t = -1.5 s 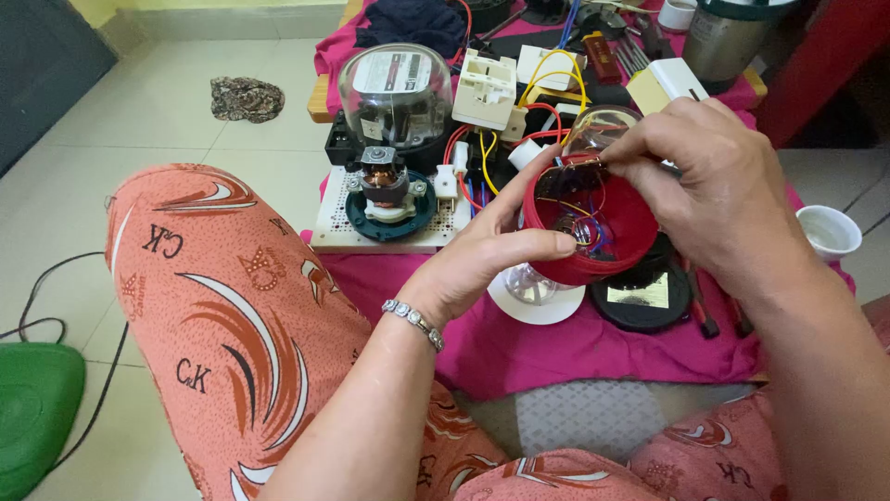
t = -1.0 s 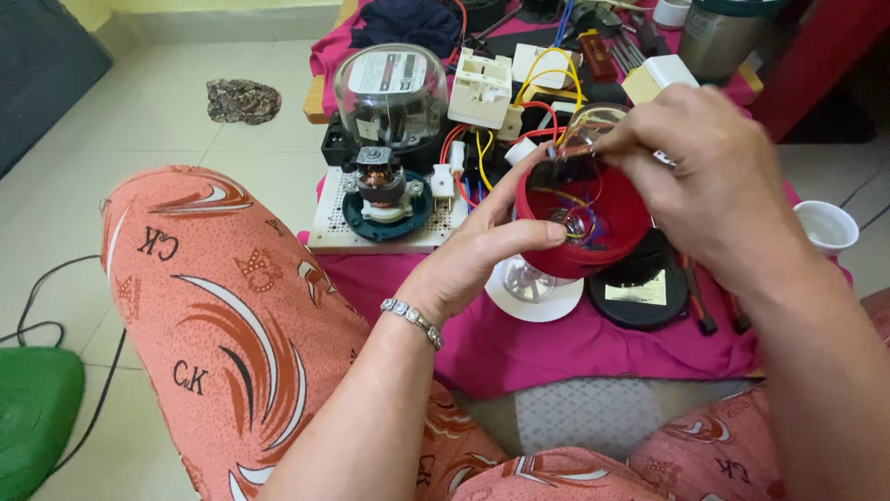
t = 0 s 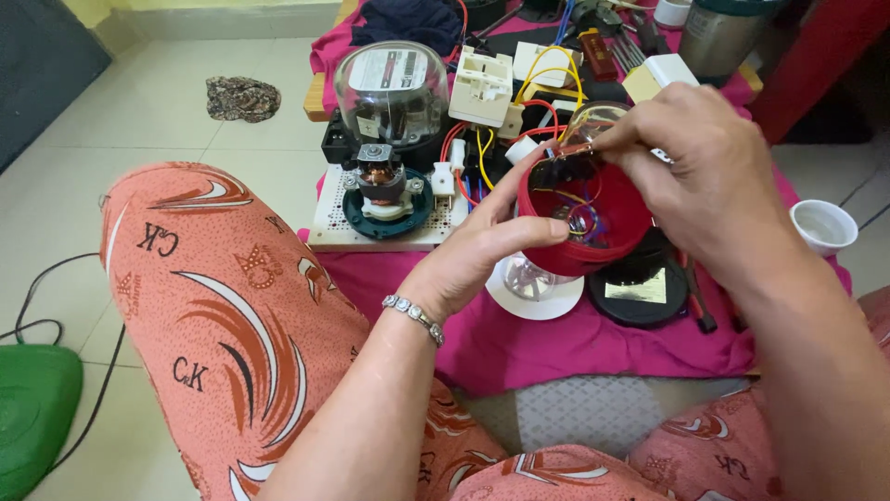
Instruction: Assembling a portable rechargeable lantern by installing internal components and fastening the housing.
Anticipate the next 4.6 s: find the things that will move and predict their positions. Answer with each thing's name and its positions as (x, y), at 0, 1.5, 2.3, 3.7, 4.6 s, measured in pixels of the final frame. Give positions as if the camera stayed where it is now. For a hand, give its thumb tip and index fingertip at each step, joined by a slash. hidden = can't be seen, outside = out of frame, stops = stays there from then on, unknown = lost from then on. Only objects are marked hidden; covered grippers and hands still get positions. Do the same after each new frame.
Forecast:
small circuit board: (567, 161) (567, 168) (589, 140) (551, 166) (563, 196)
left hand: (555, 230)/(557, 151) (526, 161)/(555, 150) (530, 170)/(545, 157) (568, 227)/(511, 173) (597, 274)/(541, 152)
right hand: (620, 154)/(611, 142) (624, 164)/(612, 148) (644, 138)/(645, 127) (616, 178)/(599, 140) (581, 203)/(582, 199)

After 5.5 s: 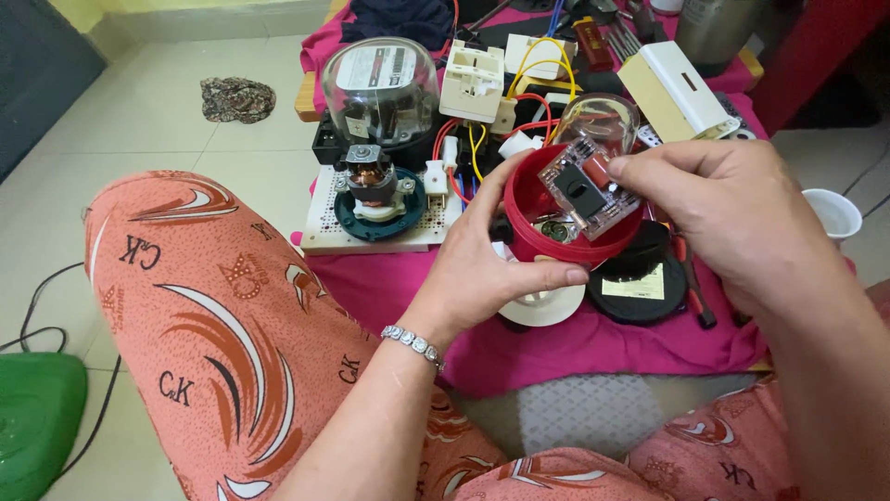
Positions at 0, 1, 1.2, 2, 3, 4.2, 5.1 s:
red lantern with clear globe: (567, 220) (560, 217) (556, 217) (551, 215) (549, 215) (554, 198) (550, 195)
small circuit board: (588, 188) (568, 193) (557, 193) (547, 191) (543, 199) (556, 205) (531, 227)
left hand: (577, 281)/(530, 160) (577, 276)/(525, 155) (579, 278)/(525, 155) (581, 273)/(512, 158) (583, 267)/(503, 160) (598, 249)/(492, 150) (582, 248)/(483, 148)
right hand: (624, 170)/(610, 177) (596, 180)/(591, 183) (574, 183)/(573, 187) (575, 183)/(569, 185) (564, 193)/(557, 192) (608, 209)/(592, 198) (568, 238)/(563, 230)

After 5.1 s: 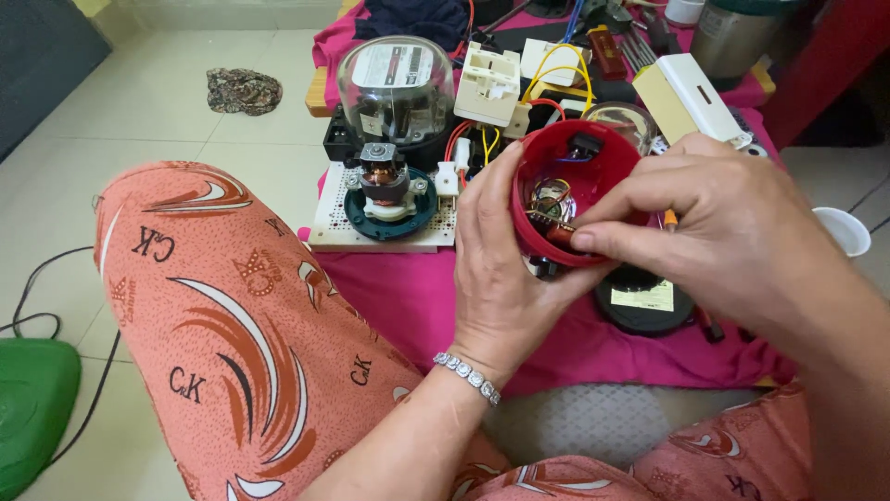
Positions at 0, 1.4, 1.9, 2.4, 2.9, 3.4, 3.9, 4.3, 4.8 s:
red lantern with clear globe: (578, 199) (573, 199) (582, 203) (598, 209) (569, 192) (568, 200) (500, 173) (555, 201) (571, 207)
small circuit board: (556, 231) (550, 195) (556, 201) (577, 229) (533, 208) (542, 226) (466, 166) (546, 205) (581, 209)
black round inner cover: (636, 276) (636, 276) (639, 271) (712, 149) (762, 134) (712, 152) (708, 136) (705, 127) (676, 148)
left hand: (606, 254)/(515, 149) (598, 259)/(522, 162) (601, 264)/(531, 167) (620, 280)/(549, 188) (583, 256)/(506, 160) (599, 253)/(520, 139) (541, 194)/(408, 106) (598, 240)/(497, 151) (589, 258)/(517, 153)
right hand: (594, 243)/(590, 235) (686, 210)/(697, 194) (636, 281)/(628, 259) (788, 123)/(750, 122) (827, 114)/(763, 113) (785, 126)/(731, 112) (759, 153)/(738, 137) (770, 130)/(747, 124) (712, 166)/(696, 129)

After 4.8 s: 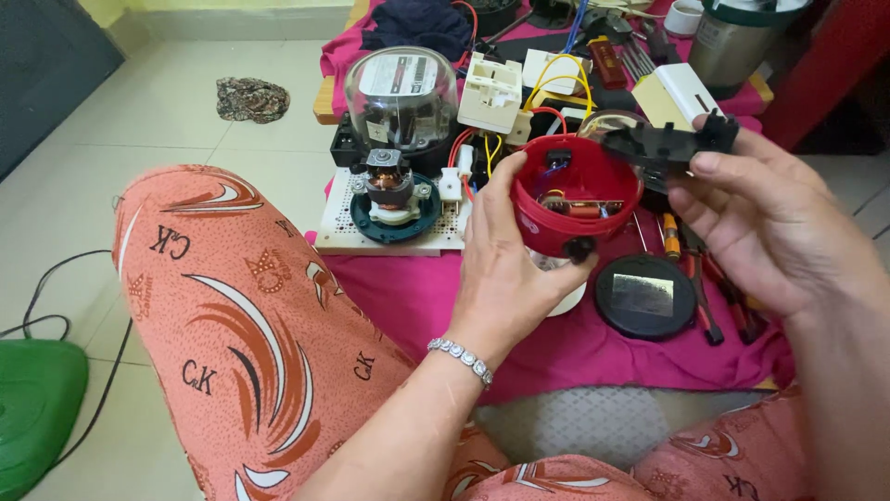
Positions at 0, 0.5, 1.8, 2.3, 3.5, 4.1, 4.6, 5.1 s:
red lantern with clear globe: (572, 206) (563, 204) (564, 218) (564, 220) (550, 218) (543, 209) (541, 212) (540, 218)
black round inner cover: (667, 145) (711, 94) (561, 177) (561, 180) (537, 186) (524, 172) (521, 178) (521, 185)
left hand: (589, 256)/(519, 154) (592, 259)/(506, 157) (591, 264)/(506, 153) (590, 267)/(509, 148) (511, 180)/(521, 152) (484, 170)/(498, 152) (482, 178)/(497, 156) (517, 169)/(522, 149)
right hand: (708, 166)/(693, 131) (738, 161)/(799, 71) (605, 142)/(595, 128) (604, 144)/(595, 128) (582, 148)/(562, 148) (564, 183)/(530, 139) (560, 199)/(560, 120) (563, 198)/(563, 132)

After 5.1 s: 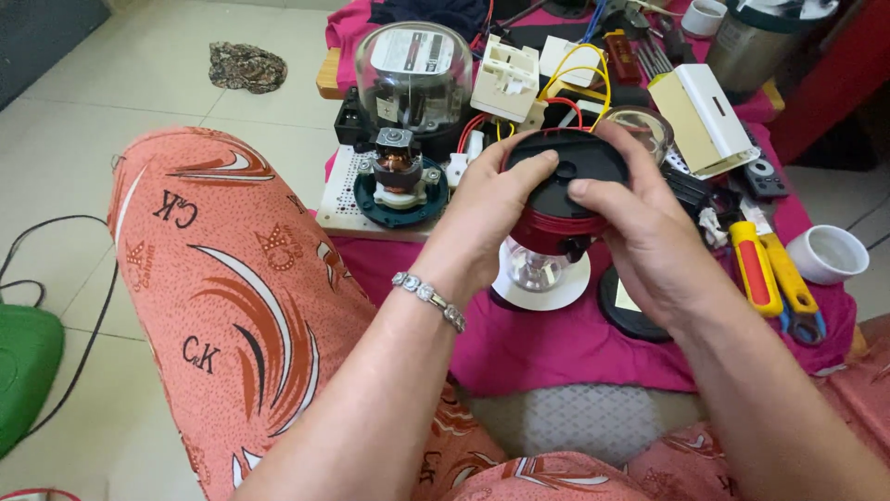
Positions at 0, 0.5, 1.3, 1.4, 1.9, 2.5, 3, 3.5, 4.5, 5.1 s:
red lantern with clear globe: (559, 212) (556, 215) (553, 211) (540, 227) (557, 215) (563, 219) (561, 218) (584, 203) (588, 199) (605, 199)
black round inner cover: (566, 173) (559, 175) (540, 174) (527, 201) (556, 196) (562, 204) (559, 202) (591, 169) (598, 173) (614, 181)
left hand: (542, 159)/(544, 140) (534, 160)/(532, 135) (512, 148)/(525, 150) (537, 160)/(535, 148) (527, 171)/(506, 166) (543, 159)/(552, 154) (532, 157)/(542, 158) (538, 163)/(547, 133) (623, 239)/(561, 126) (631, 249)/(573, 131)
right hand: (589, 192)/(590, 125) (573, 188)/(567, 156) (549, 272)/(567, 163) (559, 298)/(547, 183) (635, 164)/(575, 181) (605, 173)/(578, 161) (596, 171)/(570, 168) (635, 160)/(603, 154) (615, 180)/(615, 174) (668, 118)/(660, 83)

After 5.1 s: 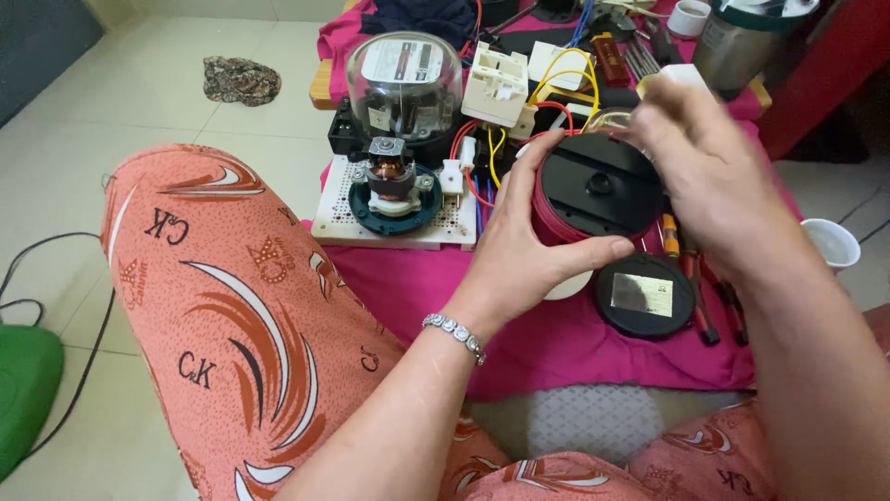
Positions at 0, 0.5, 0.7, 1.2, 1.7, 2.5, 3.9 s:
red lantern with clear globe: (591, 203) (546, 237) (549, 240) (568, 219) (549, 191) (563, 153) (583, 207)
black round inner cover: (599, 185) (546, 227) (547, 236) (571, 232) (559, 239) (569, 233) (595, 185)
left hand: (618, 251)/(557, 137) (526, 178)/(540, 175) (524, 185)/(542, 177) (551, 191)/(552, 140) (564, 213)/(566, 165) (587, 233)/(562, 134) (619, 282)/(545, 127)
right hand: (649, 123)/(640, 88) (581, 199)/(558, 173) (576, 205)/(555, 170) (601, 205)/(599, 117) (589, 227)/(590, 121) (579, 240)/(583, 146) (632, 150)/(606, 141)

